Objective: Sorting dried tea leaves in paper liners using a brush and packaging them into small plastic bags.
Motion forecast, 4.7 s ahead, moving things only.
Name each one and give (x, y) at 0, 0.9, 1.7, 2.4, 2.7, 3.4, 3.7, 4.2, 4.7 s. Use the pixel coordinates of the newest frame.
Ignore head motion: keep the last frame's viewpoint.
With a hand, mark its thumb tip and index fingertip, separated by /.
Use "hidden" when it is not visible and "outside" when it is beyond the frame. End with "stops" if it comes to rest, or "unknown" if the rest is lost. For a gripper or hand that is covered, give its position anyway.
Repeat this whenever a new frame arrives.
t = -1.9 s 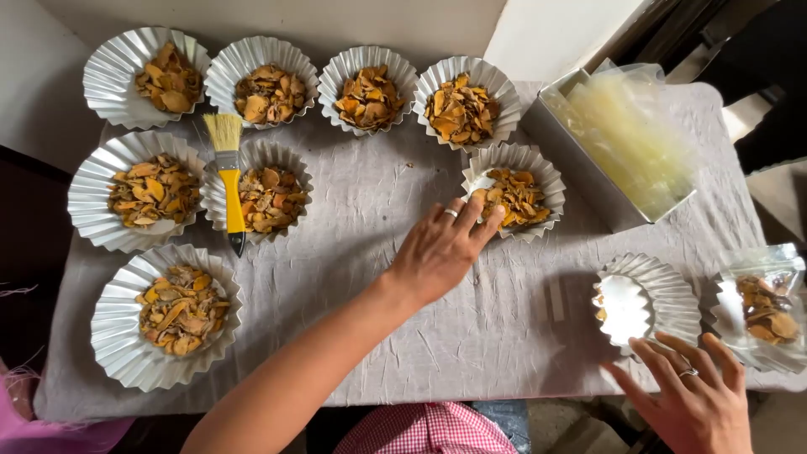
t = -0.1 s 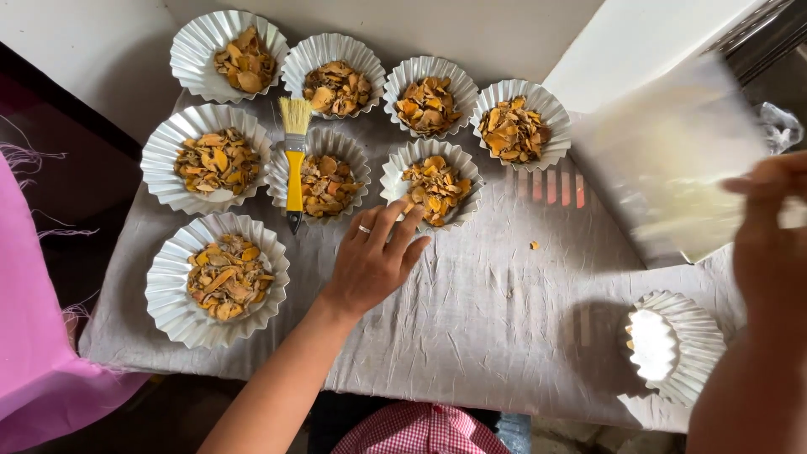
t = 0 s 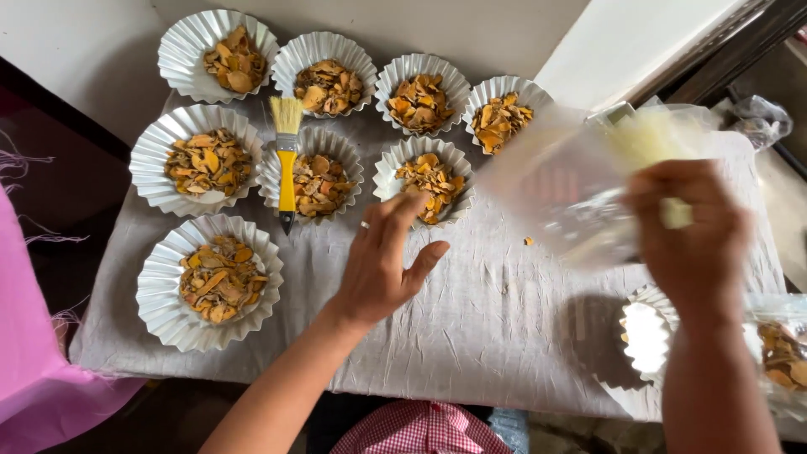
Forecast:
clear zip plastic bag: (565, 192) (457, 199) (458, 220) (444, 222) (445, 227) (518, 266) (554, 306) (498, 302) (463, 294)
clear zip plastic bag: hidden (570, 232) (718, 135) (720, 152) (703, 145) hidden hidden hidden hidden
left hand: (443, 244)/(423, 195) (405, 214)/(417, 193) (408, 236)/(417, 232) (398, 237)/(409, 226) (397, 241)/(408, 228) (458, 254)/(471, 265) (489, 286)/(478, 247) (486, 308)/(486, 296) (442, 320)/(439, 317)
right hand: (637, 186)/(638, 183) (606, 246)/(586, 244) (722, 159)/(710, 160) (715, 174)/(735, 193) (687, 162)/(753, 125) (535, 378)/(591, 213) (497, 367)/(586, 237) (471, 354)/(500, 237) (436, 375)/(444, 254)

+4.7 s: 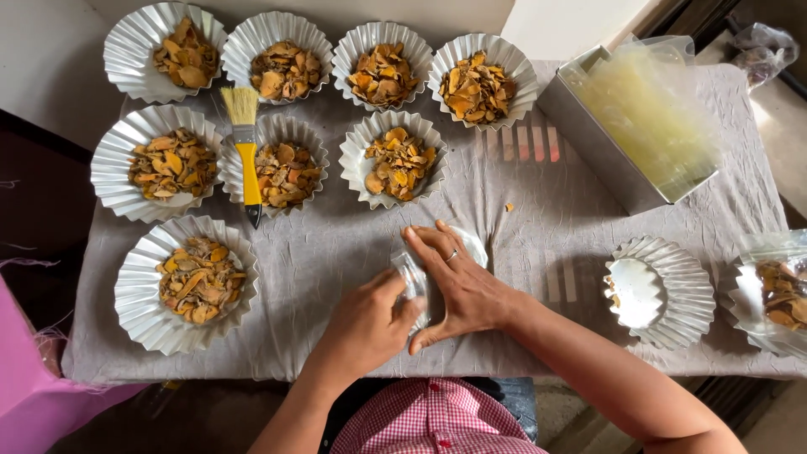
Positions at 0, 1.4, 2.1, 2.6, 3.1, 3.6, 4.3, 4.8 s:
small fluted metal liner: (393, 158) (398, 162) (418, 191) stops
clear zip plastic bag: (435, 271) (480, 177) (483, 187) (474, 184) (470, 186) (473, 184) (483, 193) (478, 185)
bunch of dried orange-brown slices: (398, 164) (398, 164) (425, 187) (420, 181) (438, 174) (446, 180) (449, 198) (423, 187)
left hand: (416, 299)/(416, 296) (421, 207)/(403, 149) (425, 213)/(422, 186) (410, 186)/(421, 166) (451, 192)/(449, 158) (448, 181)/(466, 154) (425, 213)/(435, 182) (414, 193)/(423, 177)
right hand: (415, 355)/(408, 232) (448, 211)/(477, 131) (451, 222)/(468, 142) (445, 221)/(464, 142) (439, 223)/(463, 140) (442, 221)/(469, 138) (463, 225)/(478, 149) (451, 224)/(476, 143)

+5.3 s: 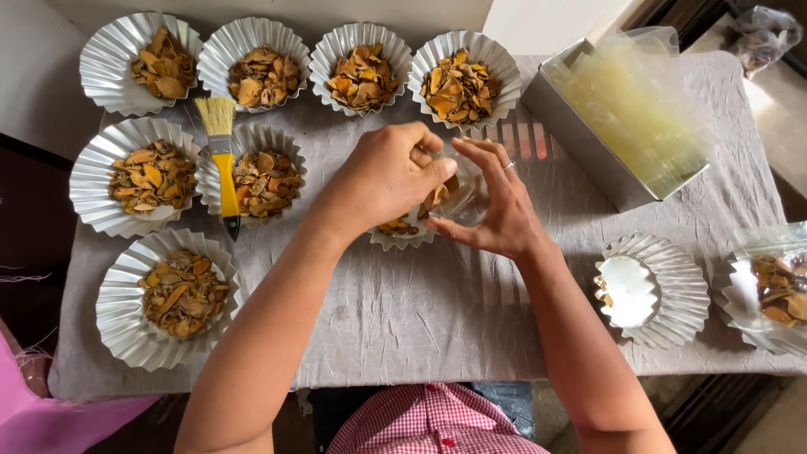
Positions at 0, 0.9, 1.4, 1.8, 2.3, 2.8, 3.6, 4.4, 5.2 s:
clear zip plastic bag: (459, 189) (474, 181) (465, 189) (449, 184) (457, 184) (460, 187) (506, 167) (496, 173) (457, 191)
bunch of dried orange-brown slices: (435, 193) (474, 184) (465, 192) (456, 192) (461, 189) (462, 191) (506, 166) (497, 173) (459, 200)
left hand: (445, 168)/(440, 160) (399, 226)/(401, 196) (390, 207)/(404, 199) (402, 176)/(405, 172) (439, 145)/(438, 138) (440, 169)/(457, 166) (389, 213)/(397, 204) (396, 218)/(405, 206) (390, 226)/(399, 213)
right hand: (427, 227)/(453, 144) (440, 215)/(474, 130) (431, 225)/(458, 141) (423, 220)/(450, 141) (426, 214)/(464, 132) (425, 219)/(462, 135) (466, 197)/(527, 108) (456, 203)/(509, 115) (431, 232)/(443, 150)

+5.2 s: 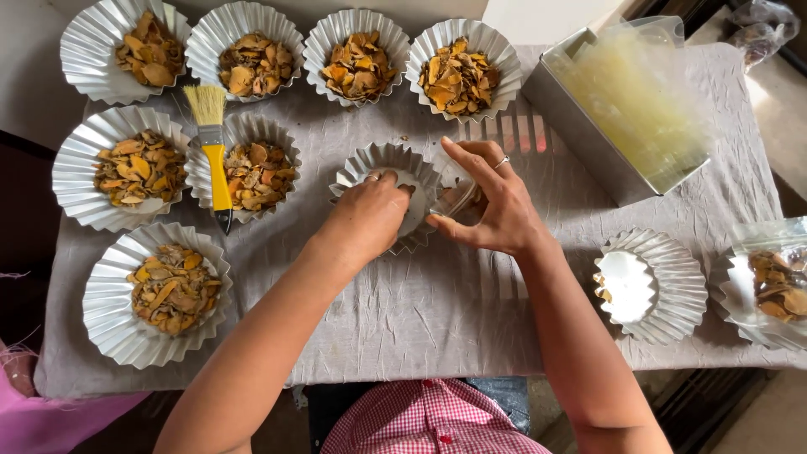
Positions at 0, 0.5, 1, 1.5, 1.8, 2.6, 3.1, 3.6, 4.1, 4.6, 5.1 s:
clear zip plastic bag: (456, 184) (458, 186) (470, 177) (465, 181) (467, 181) (455, 191) (455, 186) (452, 186) (450, 189) (457, 196) (458, 263)
bunch of dried orange-brown slices: (459, 193) (459, 194) (469, 180) (464, 182) (465, 182) (454, 193) (453, 186) (448, 185) (447, 188) (455, 193) (452, 263)
left hand: (387, 219)/(396, 205) (400, 174)/(404, 168) (391, 177)/(410, 175) (369, 224)/(379, 212) (371, 214)/(386, 199) (444, 183)/(438, 191) (374, 225)/(383, 201) (375, 213)/(384, 207) (416, 180)/(414, 187) (468, 239)/(450, 192) (453, 300)/(465, 261)
right hand: (430, 226)/(443, 141) (429, 225)/(451, 136) (441, 210)/(476, 121) (439, 217)/(470, 125) (438, 218)/(469, 126) (424, 228)/(453, 136) (428, 224)/(462, 129) (427, 228)/(456, 136) (425, 230)/(455, 137) (415, 240)/(476, 136) (499, 233)/(467, 219)

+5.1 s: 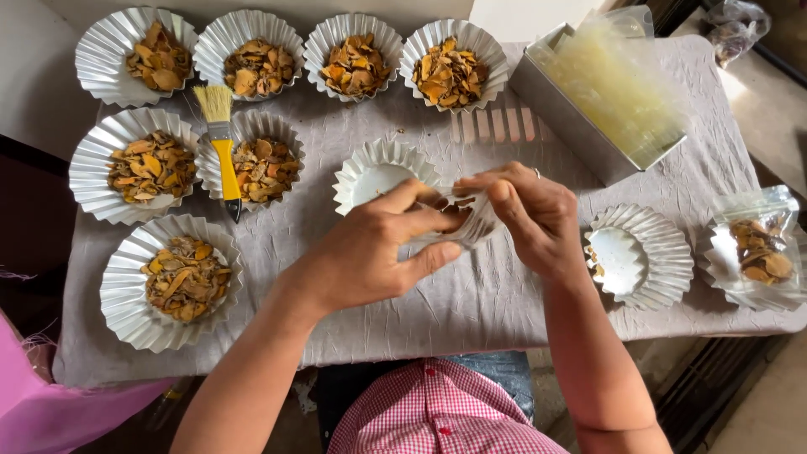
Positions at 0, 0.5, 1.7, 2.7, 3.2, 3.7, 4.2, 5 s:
small fluted metal liner: (386, 187) (386, 187) (386, 187) (392, 191) (448, 165) (448, 165) (530, 160) (535, 159)
small fluted metal liner: (251, 161) (251, 161) (251, 161) (251, 161) (248, 154) (270, 157) (402, 163) (417, 150)
yellow-handled brush: (223, 150) (223, 150) (223, 150) (223, 150) (220, 144) (256, 153) (405, 159) (448, 242)
clear zip plastic bag: (456, 221) (435, 262) (736, 254) (633, 230) (639, 226) stops
bunch of dried orange-brown slices: (451, 219) (434, 271) (721, 259) (632, 233) (645, 238) stops
left hand: (454, 259)/(463, 227) (436, 250)/(434, 235) (411, 285)/(387, 292) (377, 246)/(373, 227) (299, 186)/(283, 164) (286, 210)/(286, 193) (407, 212)/(404, 192) (348, 302)/(310, 248)
right hand: (493, 195)/(463, 187) (478, 235)/(466, 224) outside/(773, 248) (578, 279)/(598, 227) (476, 275)/(479, 228) (452, 238)/(442, 206) (519, 213)/(520, 202) (439, 233)/(430, 209)

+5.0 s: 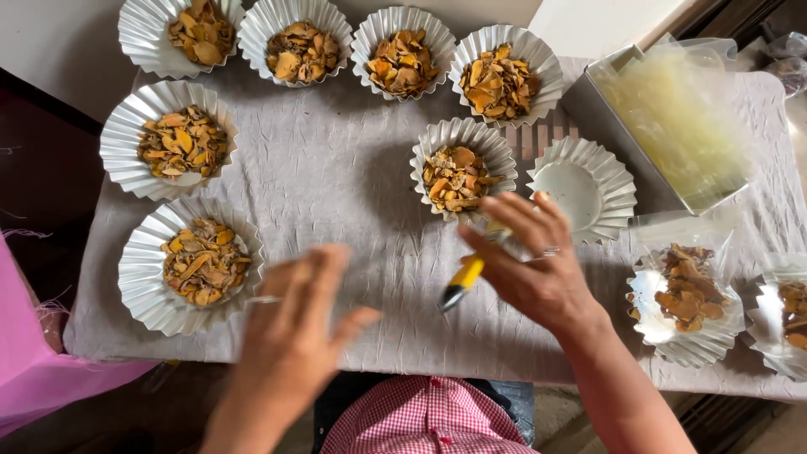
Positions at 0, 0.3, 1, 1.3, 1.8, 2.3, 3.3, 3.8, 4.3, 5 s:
large fluted metal liner: (190, 265) (200, 269) (310, 139) stops
yellow-handled brush: (477, 261) (576, 244) (528, 223) (458, 204) (386, 165) (397, 168) (357, 153) (385, 168) (375, 159) (373, 163)
dried orange slice: hidden hidden hidden hidden (455, 151) (475, 167) (557, 187) stops
small dried slice: hidden hidden hidden hidden hidden hidden (441, 168) (468, 158) (567, 161) hidden
left hand: (370, 316)/(338, 255) (280, 301)/(270, 279) (396, 223)/(391, 186) (456, 189)/(457, 170) (414, 152)/(409, 138) (423, 162)/(423, 149) (387, 140)/(379, 124) (415, 158)/(414, 145) (411, 151)/(408, 137) (409, 155)/(407, 138)
right hand: (471, 252)/(468, 229) (556, 238)/(575, 215) (518, 226)/(523, 202) (473, 224)/(476, 183) (456, 158)/(465, 152) (474, 168)/(481, 162) (435, 175)/(440, 167) (465, 158)/(463, 147) (560, 174)/(561, 161) (460, 164)/(459, 153)

